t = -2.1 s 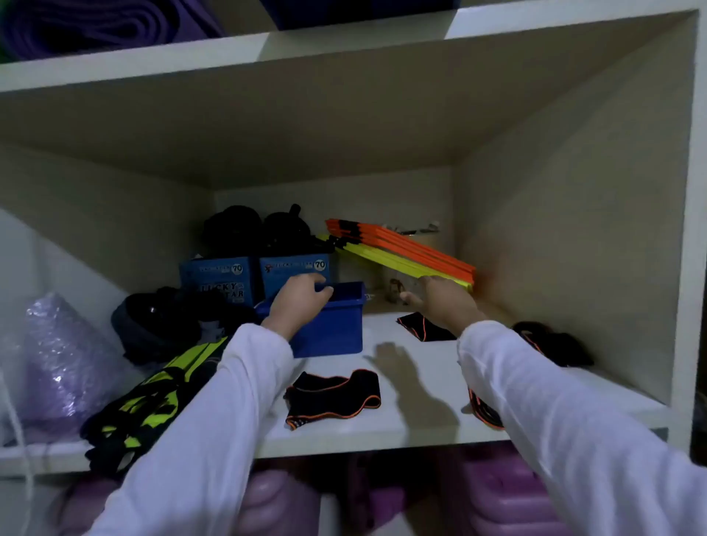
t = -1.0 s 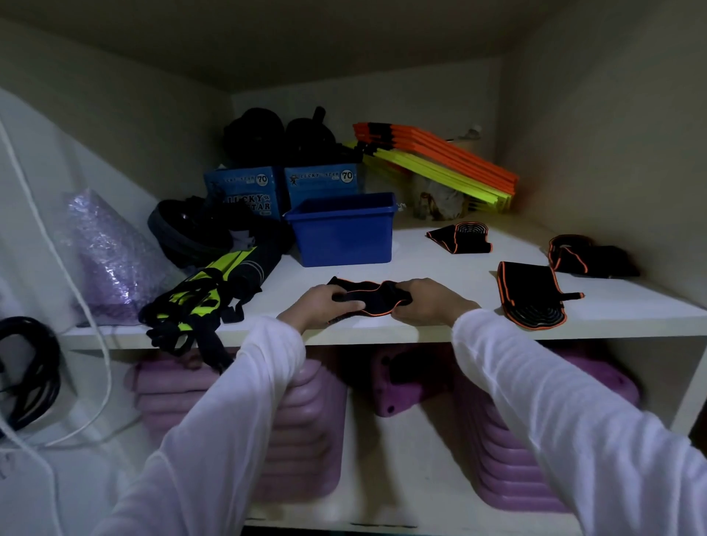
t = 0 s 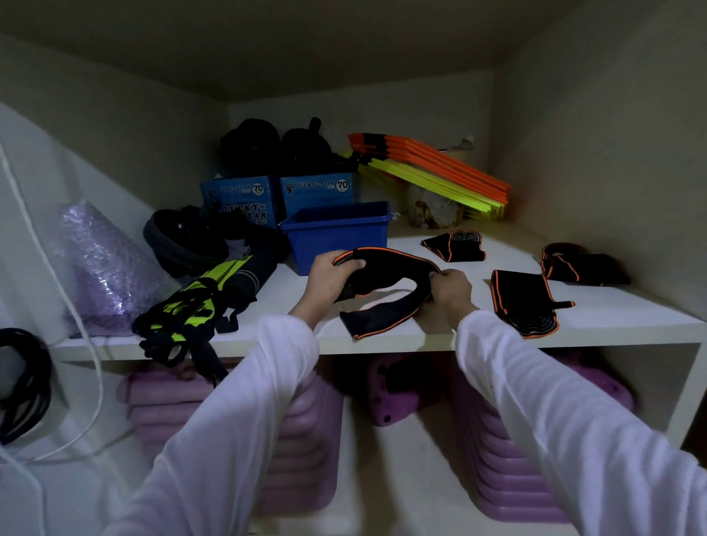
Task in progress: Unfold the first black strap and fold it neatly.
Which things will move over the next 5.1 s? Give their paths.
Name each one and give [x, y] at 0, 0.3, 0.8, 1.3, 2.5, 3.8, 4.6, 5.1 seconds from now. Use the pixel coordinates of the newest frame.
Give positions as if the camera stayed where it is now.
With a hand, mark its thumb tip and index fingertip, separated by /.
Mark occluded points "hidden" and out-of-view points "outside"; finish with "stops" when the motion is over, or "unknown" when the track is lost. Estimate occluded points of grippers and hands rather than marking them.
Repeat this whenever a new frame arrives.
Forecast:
black strap with orange trim: [395, 269] [397, 255] [364, 265] [363, 312] [360, 294] [361, 285] stops
black strap with orange trim: [524, 302] [524, 302] [524, 302] [524, 302] [524, 302] [524, 302] [549, 290] [546, 287]
left hand: [361, 262]/[362, 265] [365, 225]/[366, 223] [284, 232]/[286, 231] [280, 288]/[280, 281] [327, 297]/[322, 297] [333, 289]/[327, 286] [510, 290]/[513, 287] [515, 298]/[515, 301]
right hand: [436, 276]/[432, 283] [412, 298]/[413, 299] [425, 270]/[440, 275] [447, 275]/[453, 276] [411, 294]/[418, 298] [422, 273]/[432, 281] [553, 297]/[580, 308] [548, 301]/[551, 299]

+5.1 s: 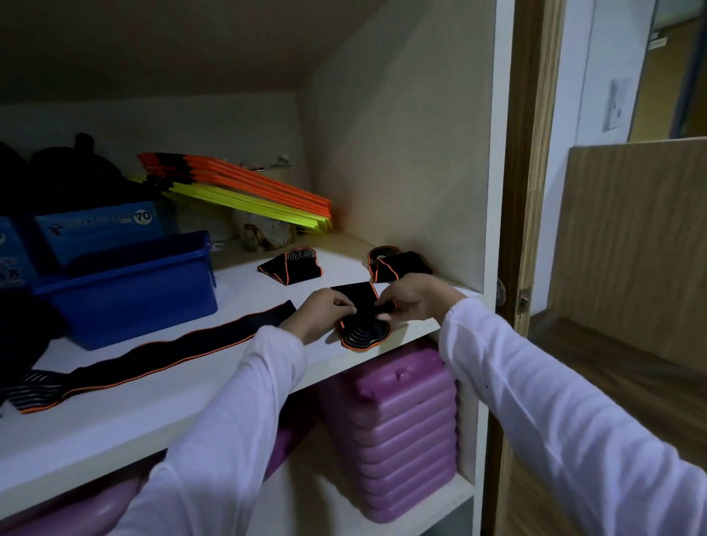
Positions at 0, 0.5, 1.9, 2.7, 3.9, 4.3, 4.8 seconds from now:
black strap with orange trim: [361, 314] [361, 306] [345, 282] [194, 359] [187, 385] [211, 373] [277, 336]
left hand: [352, 310]/[353, 313] [368, 298]/[372, 284] [322, 258]/[322, 253] [41, 384]/[35, 387] [39, 419]/[35, 421] [136, 293]/[134, 279] [227, 233]/[223, 224]
right hand: [378, 307]/[378, 306] [378, 285]/[377, 284] [373, 301]/[378, 299] [303, 303]/[307, 302] [297, 325]/[306, 322] [275, 302]/[285, 302] [261, 268]/[263, 269]

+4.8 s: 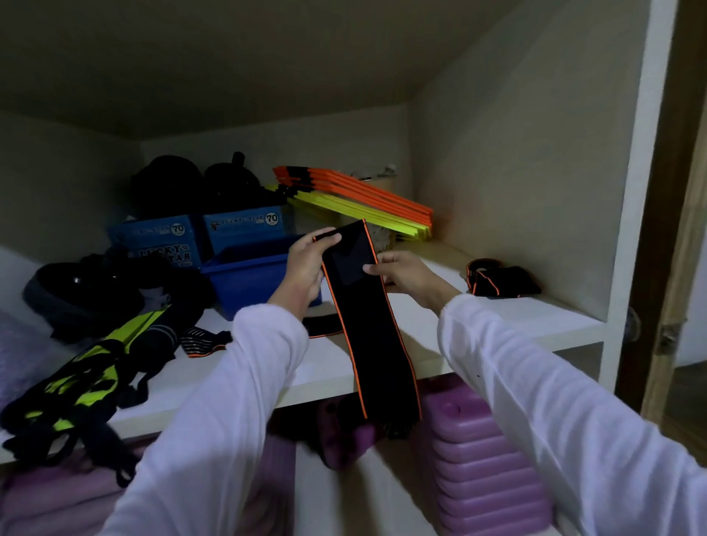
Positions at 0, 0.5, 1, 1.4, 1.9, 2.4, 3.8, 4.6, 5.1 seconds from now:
black strap with orange trim: [373, 332] [372, 340] [372, 322] [379, 311] [378, 308] [322, 322] [295, 361] stops
left hand: [339, 237]/[337, 229] [356, 273]/[358, 268] [370, 300]/[375, 299] [371, 338]/[382, 336] [322, 352]/[332, 349] [238, 348]/[247, 341] [233, 365]/[230, 368] [195, 366]/[181, 362] [192, 356]/[185, 359]
right hand: [364, 269]/[365, 271] [371, 264]/[370, 266] [388, 251]/[394, 251] [406, 244]/[413, 244] [433, 254]/[439, 249] [415, 285]/[420, 276] [369, 335]/[386, 325] [373, 342]/[386, 325] [378, 336]/[382, 323]

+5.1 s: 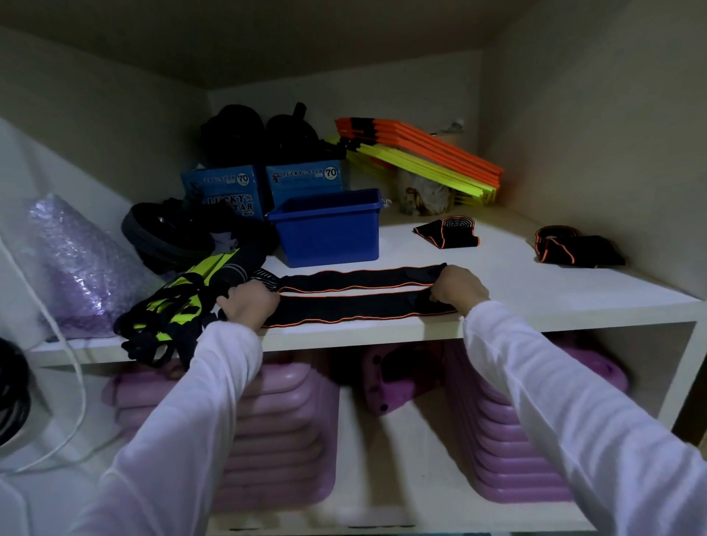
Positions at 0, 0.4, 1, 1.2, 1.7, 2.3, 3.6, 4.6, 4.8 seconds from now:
black strap with orange trim: [353, 307] [350, 272] [353, 275] [351, 277] [354, 278] [357, 278] [480, 275] [407, 275] [403, 273]
left hand: [264, 293]/[257, 295] [261, 257]/[253, 258] [277, 259]/[272, 260] [278, 262]/[271, 262] [277, 271]/[270, 270] [310, 264]/[307, 262] [450, 266]/[446, 261] [391, 278]/[393, 283] [383, 284]/[387, 288]
right hand: [439, 292]/[443, 280] [438, 255]/[442, 252] [428, 265]/[432, 265] [428, 264]/[434, 262] [429, 264]/[436, 260] [428, 266]/[437, 262] [558, 286]/[581, 274] [428, 296]/[442, 297] [419, 297]/[434, 297]

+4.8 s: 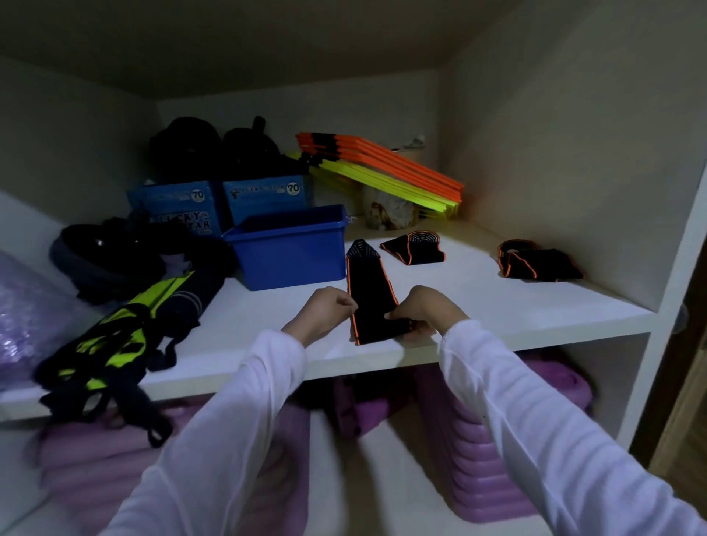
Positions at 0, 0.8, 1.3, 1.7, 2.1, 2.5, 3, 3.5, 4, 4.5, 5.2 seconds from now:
left hand: [351, 307]/[355, 310] [373, 337]/[372, 322] [370, 335]/[373, 328] [365, 330]/[364, 326] [362, 331]/[363, 327] [379, 338]/[381, 320] [376, 343]/[381, 320] [367, 313]/[374, 303] [368, 306]/[365, 308] [368, 307]/[365, 307] [361, 309]/[373, 304]
right hand: [388, 319]/[404, 319] [397, 313]/[411, 317] [395, 313]/[413, 320] [391, 313]/[416, 317] [392, 317]/[414, 319] [375, 324]/[379, 319] [389, 335]/[386, 321] [399, 308]/[400, 306] [393, 304]/[413, 311] [392, 302]/[410, 306] [396, 298]/[385, 297]

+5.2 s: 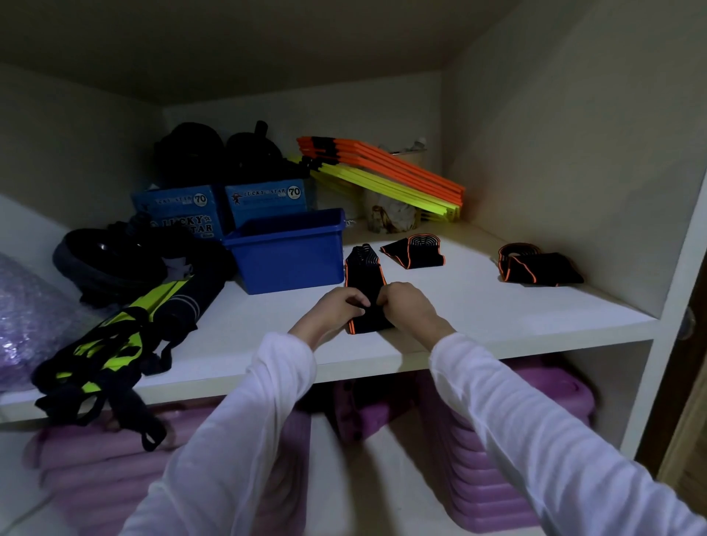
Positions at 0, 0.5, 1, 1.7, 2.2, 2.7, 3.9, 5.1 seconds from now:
black strap with orange trim: [366, 287] [364, 287] [367, 290] [382, 301] [373, 301] stops
left hand: [357, 314]/[368, 309] [363, 310]/[370, 309] [362, 322]/[370, 311] [359, 306]/[353, 315] [362, 313]/[359, 312] [359, 314]/[363, 304] [370, 305]/[367, 315] [358, 301]/[352, 303]
right hand: [391, 303]/[380, 302] [372, 311]/[381, 310] [380, 319]/[382, 309] [392, 301]/[414, 314] [391, 301]/[415, 311] [387, 295]/[407, 304] [388, 308]/[392, 306] [382, 293]/[394, 305]

